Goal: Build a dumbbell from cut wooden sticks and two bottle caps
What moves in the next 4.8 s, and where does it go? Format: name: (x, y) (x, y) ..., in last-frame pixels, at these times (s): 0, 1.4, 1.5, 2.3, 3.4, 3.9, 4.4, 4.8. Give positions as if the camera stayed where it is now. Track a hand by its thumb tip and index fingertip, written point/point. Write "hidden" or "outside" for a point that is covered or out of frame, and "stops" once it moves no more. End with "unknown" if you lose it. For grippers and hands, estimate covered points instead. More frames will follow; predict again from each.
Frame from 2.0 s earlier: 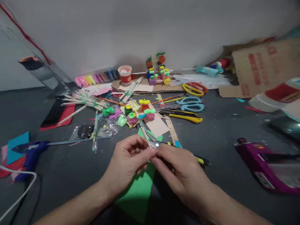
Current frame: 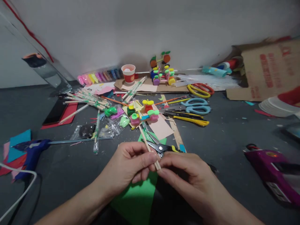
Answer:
black and yellow snips: (170, 149) (170, 149) (170, 149) (170, 149) (170, 149) (175, 165) (186, 166) (183, 166)
long wooden stick: (147, 145) (167, 150) (168, 150) (171, 151) (161, 145) (157, 138) (154, 134) (158, 140)
short wooden stick piece: (158, 164) (165, 167) (166, 167) (167, 167) (160, 159) hidden hidden hidden
left hand: (162, 153)/(157, 165) (169, 181)/(168, 181) (167, 178)/(165, 184) (164, 174)/(164, 178) (164, 157)/(163, 168) (158, 153)/(158, 163) (151, 151)/(154, 162) (155, 153)/(158, 167)
right hand: (154, 169)/(156, 178) (162, 154)/(167, 162) (162, 155)/(169, 162) (165, 152)/(172, 164) (162, 156)/(163, 155) (187, 170)/(175, 150) (198, 179)/(175, 151) (194, 179)/(169, 152)

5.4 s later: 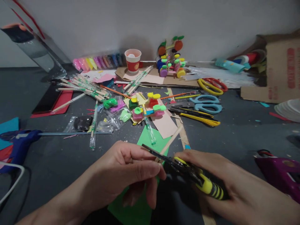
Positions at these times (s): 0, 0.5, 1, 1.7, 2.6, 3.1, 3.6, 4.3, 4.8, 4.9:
black and yellow snips: (191, 173) (193, 172) (190, 171) (183, 171) stops
short wooden stick piece: (160, 161) (163, 165) (142, 155) hidden (141, 162) (141, 165) (141, 166) stops
left hand: (164, 165)/(163, 184) (169, 169)/(162, 182) (157, 155)/(154, 163) (150, 153)/(145, 177) (147, 151)/(159, 158) (144, 155)/(155, 170) (147, 153)/(155, 174) (149, 156)/(157, 170) (151, 156)/(151, 182) (151, 156)/(151, 181)
right hand: (201, 185)/(175, 159) (204, 183)/(179, 159) (203, 187)/(178, 164) (188, 180)/(177, 171) (186, 177)/(179, 167) (180, 172)/(177, 167) (185, 174)/(179, 165) (189, 177)/(179, 162) (186, 174)/(178, 164) (188, 175)/(179, 163)

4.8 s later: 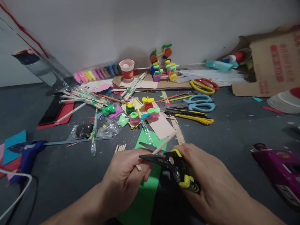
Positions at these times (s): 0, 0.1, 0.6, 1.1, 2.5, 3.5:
black and yellow snips: (179, 168) (178, 168) (182, 162) (187, 160) (181, 163) (196, 158)
long wooden stick: (163, 144) (161, 144) (157, 139) (169, 153) hidden hidden
short wooden stick piece: (138, 167) (139, 166) (134, 162) (149, 170) (155, 169) (132, 159)
short wooden stick piece: hidden hidden hidden hidden (164, 158) (145, 148)
left hand: (146, 156)/(146, 179) (146, 156)/(146, 179) (145, 151)/(153, 164) (157, 160)/(158, 169) (162, 164)/(161, 175) (144, 150)/(151, 158)
right hand: (181, 171)/(173, 162) (184, 173)/(173, 161) (184, 169)/(173, 152) (184, 164)/(177, 158) (181, 146)/(177, 151) (199, 169)/(186, 144)

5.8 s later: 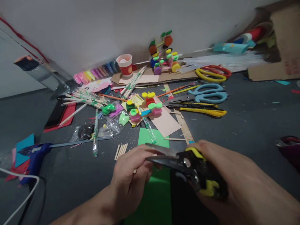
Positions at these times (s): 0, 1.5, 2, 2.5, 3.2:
left hand: (151, 156)/(164, 166) (153, 160)/(162, 167) (153, 158)/(159, 176) (152, 157)/(161, 171) (154, 156)/(153, 178)
right hand: (199, 174)/(196, 168) (202, 181)/(192, 173) (202, 179)/(202, 181) (203, 186)/(196, 179) (199, 181)/(200, 178)

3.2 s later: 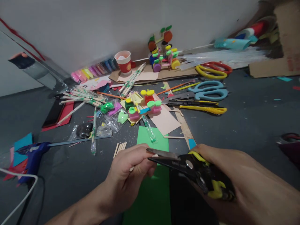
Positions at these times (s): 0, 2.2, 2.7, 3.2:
black and yellow snips: (200, 172) (201, 163) (195, 171) (196, 174)
short wooden stick piece: (132, 169) (133, 160) (134, 159) hidden
left hand: (153, 155)/(152, 177) (159, 152)/(153, 153) (158, 155)/(158, 158) (153, 158)/(163, 163)
right hand: (199, 179)/(200, 176) (195, 169)/(195, 162) (199, 179)/(195, 173) (203, 179)/(198, 177)

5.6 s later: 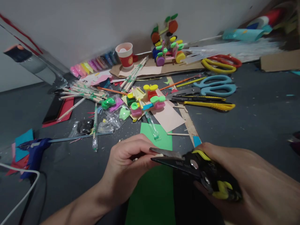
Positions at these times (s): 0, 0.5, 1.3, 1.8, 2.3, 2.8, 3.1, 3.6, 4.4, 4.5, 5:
black and yellow snips: (204, 171) (203, 165) (176, 157) (177, 160) stops
long wooden stick: (179, 134) (179, 134) (179, 134) hidden hidden hidden hidden hidden hidden hidden (168, 134)
short wooden stick piece: (135, 159) (135, 151) (135, 141) (132, 139) (127, 137) (138, 148) (144, 154) (148, 158) (136, 155) hidden hidden
short wooden stick piece: (159, 155) (159, 152) (142, 153) (136, 153) (142, 146) (141, 144) (146, 149) (150, 152) (157, 143) (152, 152) hidden
left hand: (167, 154)/(164, 161) (163, 153)/(160, 159) (138, 129)/(139, 137) (137, 129)/(138, 130) (130, 132)/(143, 130) (146, 139)/(158, 140) (147, 140)/(162, 147) (154, 147)/(156, 161) (143, 140)/(146, 150) (151, 145)/(152, 155) (150, 138)/(149, 144)
right hand: (212, 182)/(206, 180) (207, 170)/(208, 175) (183, 165)/(174, 155) (142, 154)/(132, 149) (146, 149)/(142, 135) (145, 148)/(141, 135) (148, 151)/(143, 137) (149, 156)/(145, 140) (155, 151)/(150, 135) (152, 158)/(145, 140) (175, 133)/(178, 139)

